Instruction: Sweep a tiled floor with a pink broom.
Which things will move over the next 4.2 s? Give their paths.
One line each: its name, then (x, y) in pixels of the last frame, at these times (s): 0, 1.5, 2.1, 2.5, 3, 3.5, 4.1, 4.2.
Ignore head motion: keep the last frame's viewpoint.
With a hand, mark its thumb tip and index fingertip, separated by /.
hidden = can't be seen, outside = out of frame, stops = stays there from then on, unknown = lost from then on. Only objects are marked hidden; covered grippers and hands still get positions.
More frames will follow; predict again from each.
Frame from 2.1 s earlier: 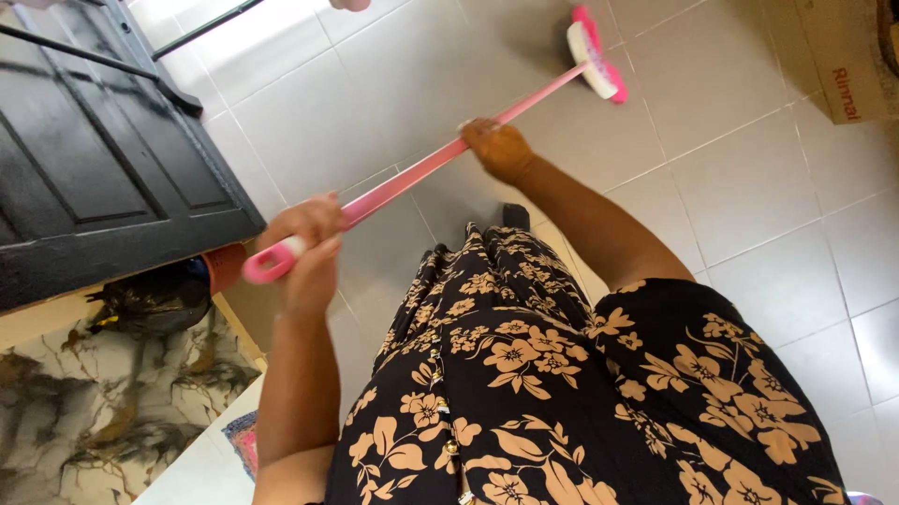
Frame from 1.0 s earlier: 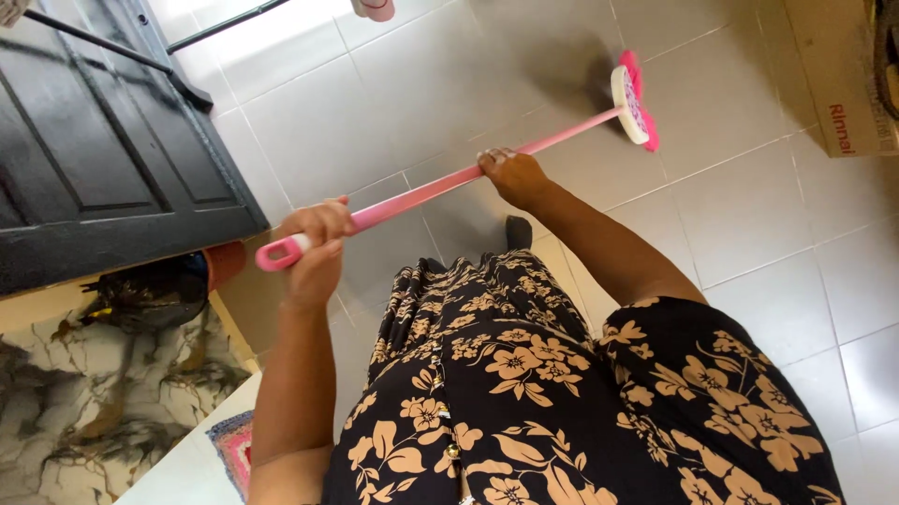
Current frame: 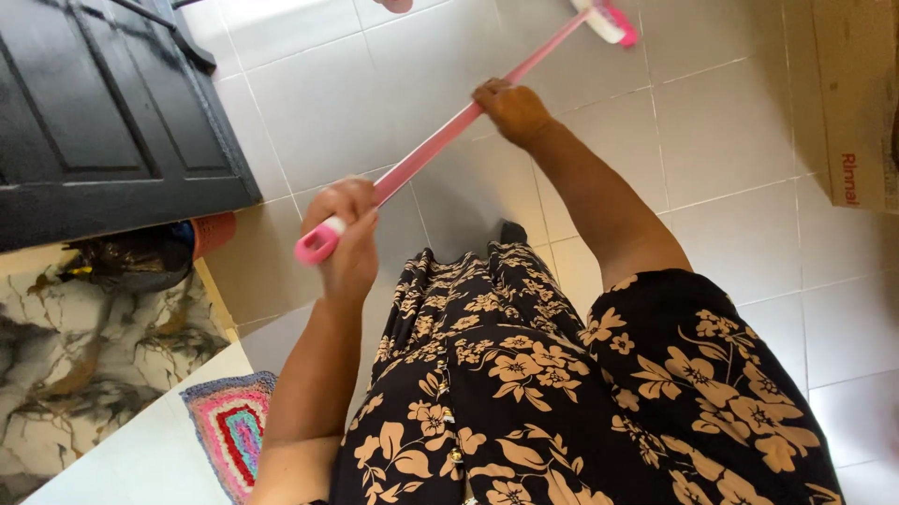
pink and white broom: (468, 115) (404, 180) (290, 217) (307, 240) (479, 176) (450, 187) (270, 281) (240, 280)
left hand: (375, 218)/(347, 223) (316, 282)/(287, 291) (177, 387)/(153, 402) (147, 474)/(121, 480) (383, 265)/(358, 270) (348, 294)/(320, 299) outside outside
right hand: (488, 104)/(477, 96) (445, 155)/(438, 145) (337, 185)/(326, 178) (350, 207)/(339, 199) (507, 160)/(501, 148) (476, 169)/(474, 156) (338, 218)/(327, 203) (321, 204)/(304, 184)

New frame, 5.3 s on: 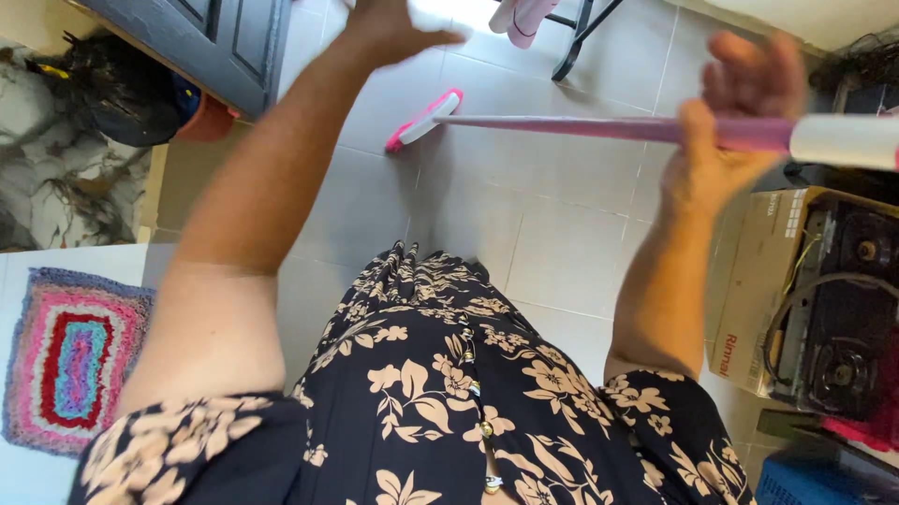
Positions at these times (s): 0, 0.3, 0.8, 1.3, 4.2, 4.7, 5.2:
pink and white broom: (618, 128) (570, 152) (482, 121) (447, 49) (466, 104) (612, 122) (521, 73)
right hand: (690, 106)/(781, 51) (791, 179)/(784, 197) (786, 207)/(761, 201) (658, 80)/(684, 64) (652, 94)/(666, 76) unknown

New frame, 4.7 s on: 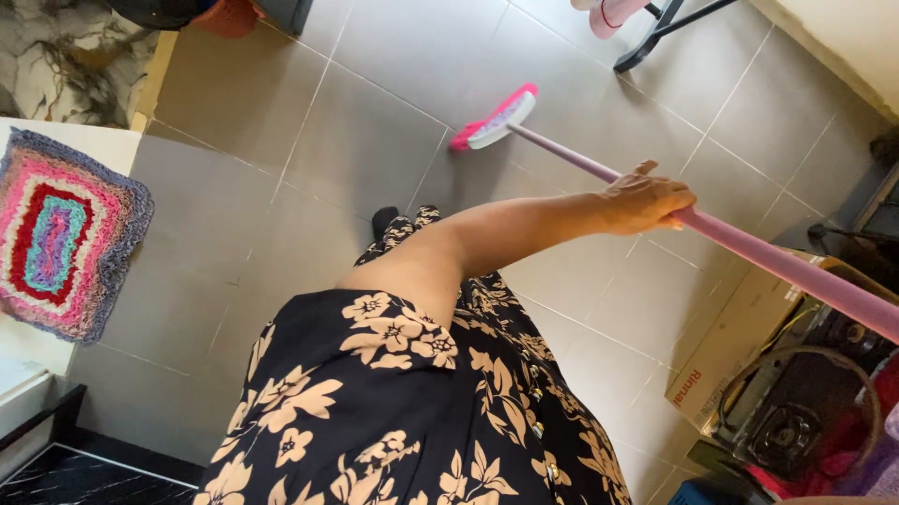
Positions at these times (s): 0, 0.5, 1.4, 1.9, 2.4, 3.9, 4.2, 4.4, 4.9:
pink and white broom: (697, 220) (628, 147) (636, 168) (685, 231) (552, 173) (641, 211) (571, 169) (563, 142) (570, 86)
left hand: (680, 225)/(683, 211) (604, 135)/(607, 126) (613, 158)/(626, 150) (656, 242)/(669, 221) (541, 180)/(537, 163) (623, 210)/(625, 198) (551, 171)/(552, 155) (544, 143)/(544, 131) (538, 77)/(548, 70)

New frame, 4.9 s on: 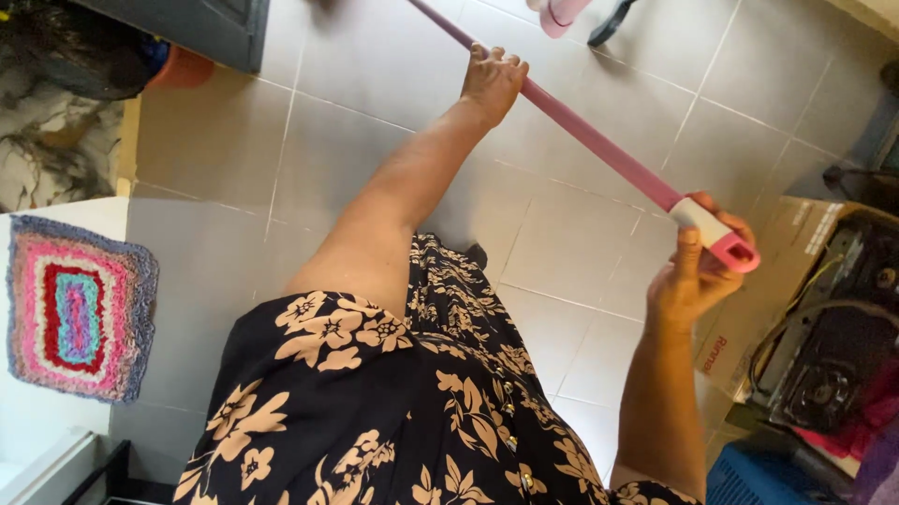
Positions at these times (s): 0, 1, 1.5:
pink and white broom: (538, 97) (666, 228) (557, 135)
left hand: (509, 84)/(518, 75) (631, 229)/(649, 208) (527, 122)/(540, 112)
right hand: (691, 231)/(725, 218) (868, 352)/(890, 337) (741, 262)/(772, 251)

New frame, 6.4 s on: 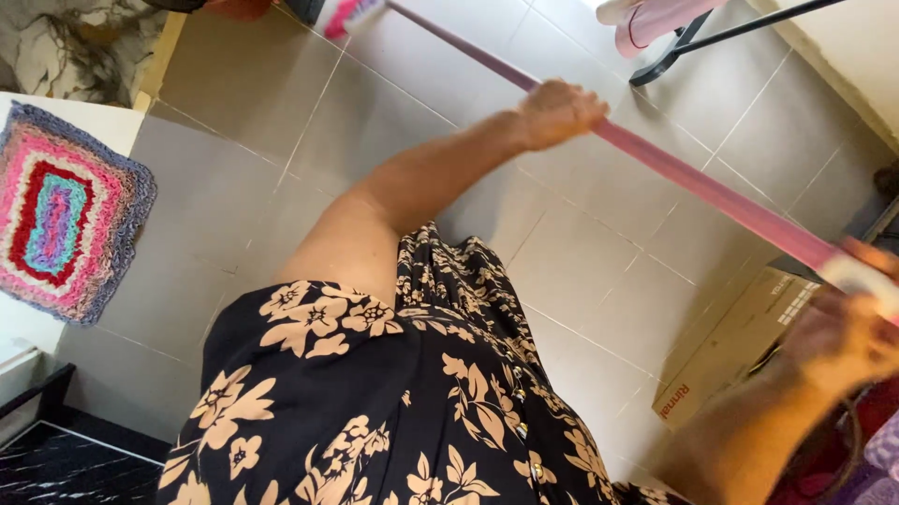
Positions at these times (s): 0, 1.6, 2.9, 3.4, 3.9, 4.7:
pink and white broom: (612, 133) (580, 172) (649, 124) (708, 234) (615, 168) (588, 98)
left hand: (591, 129)/(597, 116) (561, 170)/(560, 160) (615, 110)/(630, 102) (683, 225)/(696, 214) (591, 163)/(597, 153) (547, 89)/(565, 74)

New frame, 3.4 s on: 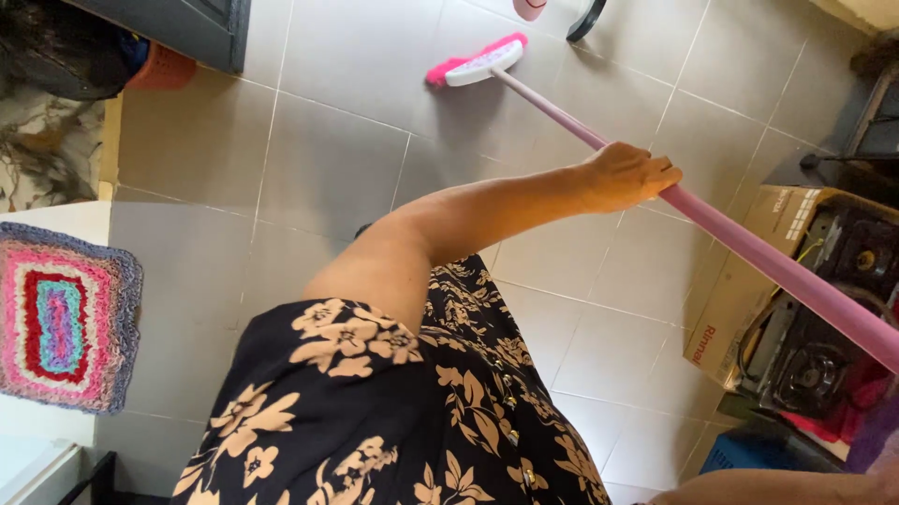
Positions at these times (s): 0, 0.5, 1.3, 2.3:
pink and white broom: (680, 199) (567, 155) (525, 90) (641, 189)
left hand: (653, 195)/(663, 181) (547, 152)/(549, 141) (492, 85)/(506, 66) (613, 186)/(625, 169)

